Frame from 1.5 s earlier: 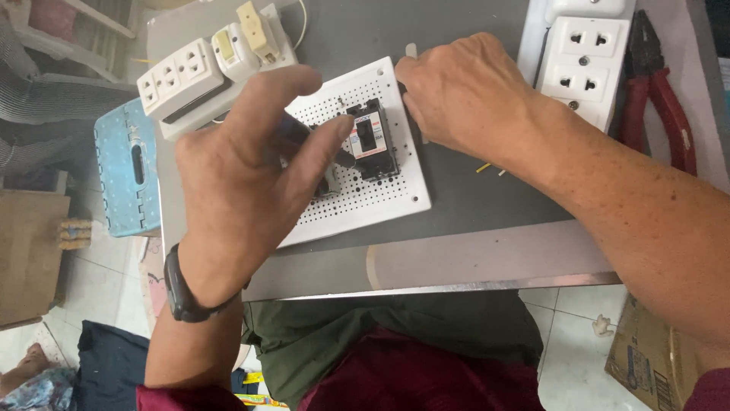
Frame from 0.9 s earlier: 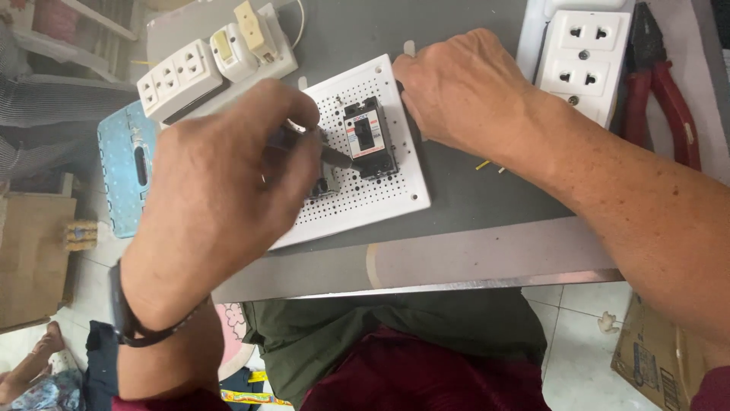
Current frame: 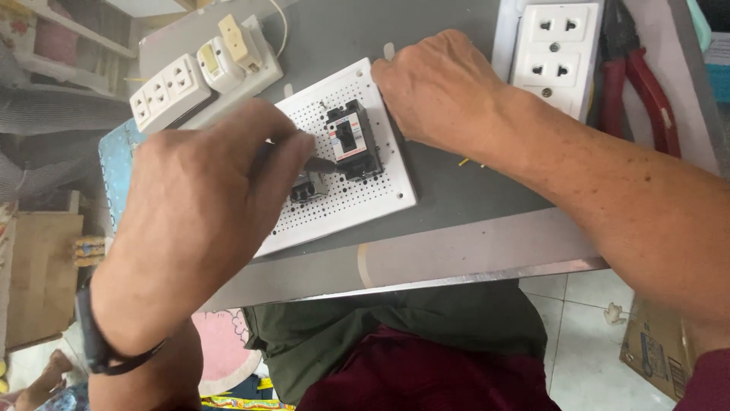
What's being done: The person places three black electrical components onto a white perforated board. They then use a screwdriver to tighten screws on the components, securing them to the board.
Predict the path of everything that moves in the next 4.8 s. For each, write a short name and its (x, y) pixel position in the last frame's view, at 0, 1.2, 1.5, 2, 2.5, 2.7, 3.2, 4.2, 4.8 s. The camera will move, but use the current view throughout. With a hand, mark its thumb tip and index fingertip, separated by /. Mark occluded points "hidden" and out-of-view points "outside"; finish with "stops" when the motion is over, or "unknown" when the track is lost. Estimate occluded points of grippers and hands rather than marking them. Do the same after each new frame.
left hand: (300, 142)/(280, 158) (290, 161)/(303, 154) (285, 151)/(303, 133) (295, 144)/(311, 117) (304, 140)/(302, 132) (294, 117)/(277, 143) (279, 129)/(276, 159) (300, 130)/(294, 132) (300, 115)/(279, 123)
right hand: (425, 83)/(414, 94) (427, 81)/(412, 95) (426, 80)/(416, 94) (428, 83)/(415, 97) (426, 84)/(416, 97) (425, 85)/(415, 96) (408, 84)/(414, 93) (397, 88)/(418, 91) (393, 87)/(413, 89)

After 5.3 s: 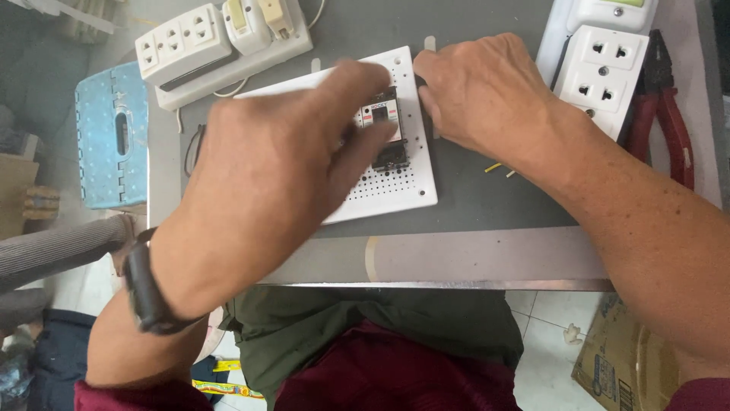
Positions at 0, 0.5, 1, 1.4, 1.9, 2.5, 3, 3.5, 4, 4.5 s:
dark-handled screwdriver: (348, 132) (320, 132) (329, 133) (323, 124) (333, 132) hidden hidden hidden (344, 148) (371, 110)
left hand: (375, 126)/(367, 102) (362, 110)/(311, 138) (352, 129)/(344, 109) (361, 111)/(353, 98) (334, 120)/(344, 102) (368, 109)/(341, 101) (351, 130)/(386, 92) (368, 106)/(351, 122) (360, 118)/(381, 103) (410, 93)/(380, 81)

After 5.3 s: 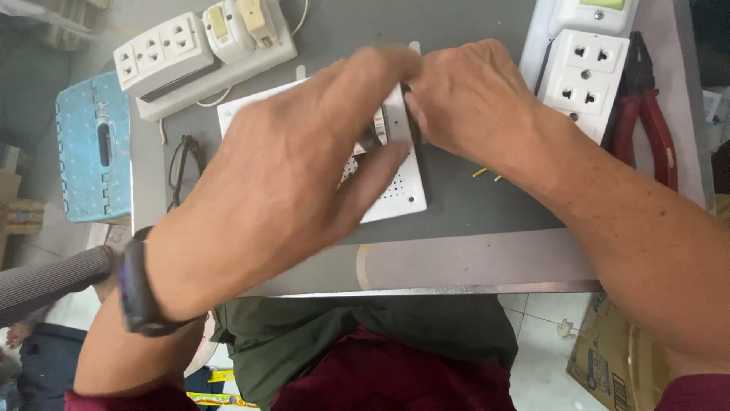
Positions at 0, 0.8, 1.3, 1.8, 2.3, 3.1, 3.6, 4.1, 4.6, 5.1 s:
left hand: (389, 136)/(412, 77) (352, 116)/(361, 125) (401, 121)/(362, 124) (360, 134)/(373, 123) (370, 156)/(390, 117) (350, 149)/(394, 117) (394, 103)/(325, 138) (410, 158)/(387, 109) (358, 135)/(376, 123) (381, 117)/(364, 117)
right hand: (439, 94)/(439, 103) (438, 97)/(441, 105) (435, 103)/(450, 106) (441, 92)/(453, 109) (431, 94)/(439, 103) (411, 105)/(441, 106) (442, 96)/(444, 101) (443, 95)/(446, 104) (442, 95)/(437, 108) (428, 95)/(430, 100)

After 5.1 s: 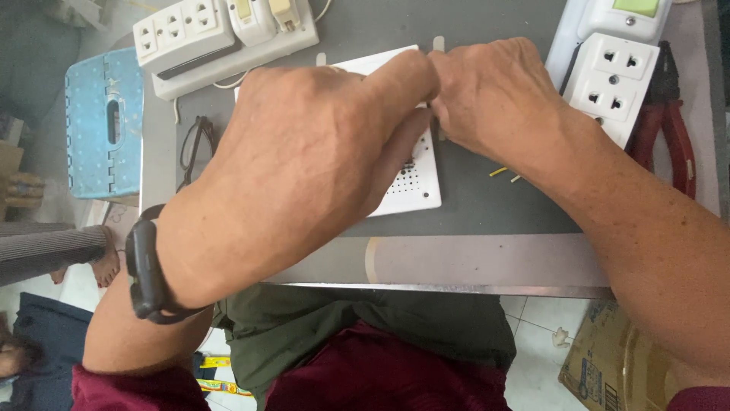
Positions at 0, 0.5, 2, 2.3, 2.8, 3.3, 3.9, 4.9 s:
left hand: (412, 103)/(396, 101) (412, 121)/(438, 53) (382, 113)/(419, 72) (394, 115)/(419, 70) (407, 132)/(443, 130) (417, 113)/(434, 47) (432, 117)/(418, 61) (444, 116)/(444, 87)
right hand: (449, 89)/(449, 94) (450, 82)/(453, 93) (446, 80)/(459, 98) (445, 80)/(458, 98) (447, 98)/(457, 96) (456, 87)/(448, 93) (450, 90)/(441, 81) (460, 92)/(471, 107)

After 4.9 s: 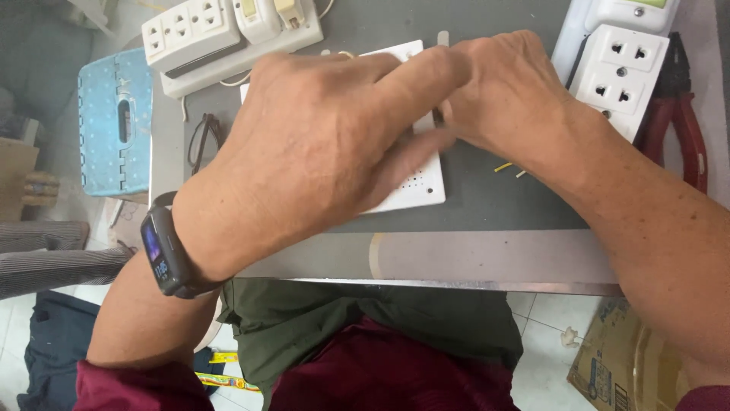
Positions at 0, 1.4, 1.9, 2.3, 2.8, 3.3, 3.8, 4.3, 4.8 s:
dark-handled screwdriver: hidden (331, 105) (358, 149) (340, 122) (337, 122) (341, 117) (350, 129) (364, 136) (378, 144)
left hand: (444, 111)/(443, 80) (385, 101)/(366, 51) (368, 148)/(414, 105) (391, 109)/(385, 59) (360, 104)/(351, 108) (396, 121)/(360, 83) (389, 116)/(373, 96) (377, 99)/(399, 99) (353, 125)/(391, 96)
right hand: (464, 88)/(475, 103) (438, 78)/(455, 84) (452, 80)/(458, 88) (442, 78)/(457, 87) (442, 76)/(456, 84) (438, 76)/(455, 83) (443, 78)/(456, 85) (449, 79)/(459, 89) (447, 75)/(461, 90)

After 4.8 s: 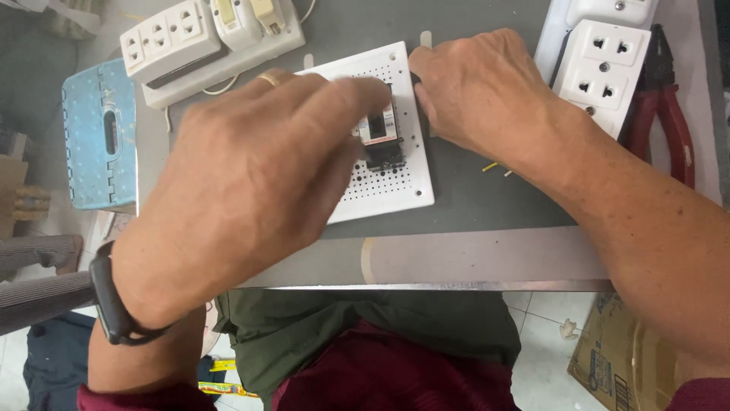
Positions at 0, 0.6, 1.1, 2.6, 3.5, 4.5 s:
dark-handled screwdriver: (360, 152) (362, 153) hidden (358, 143) (328, 127) hidden
left hand: (335, 133)/(371, 104) (341, 117)/(371, 106) (338, 139)/(392, 120) (332, 122)/(363, 90) (371, 105)/(344, 94) (356, 103)/(362, 95)

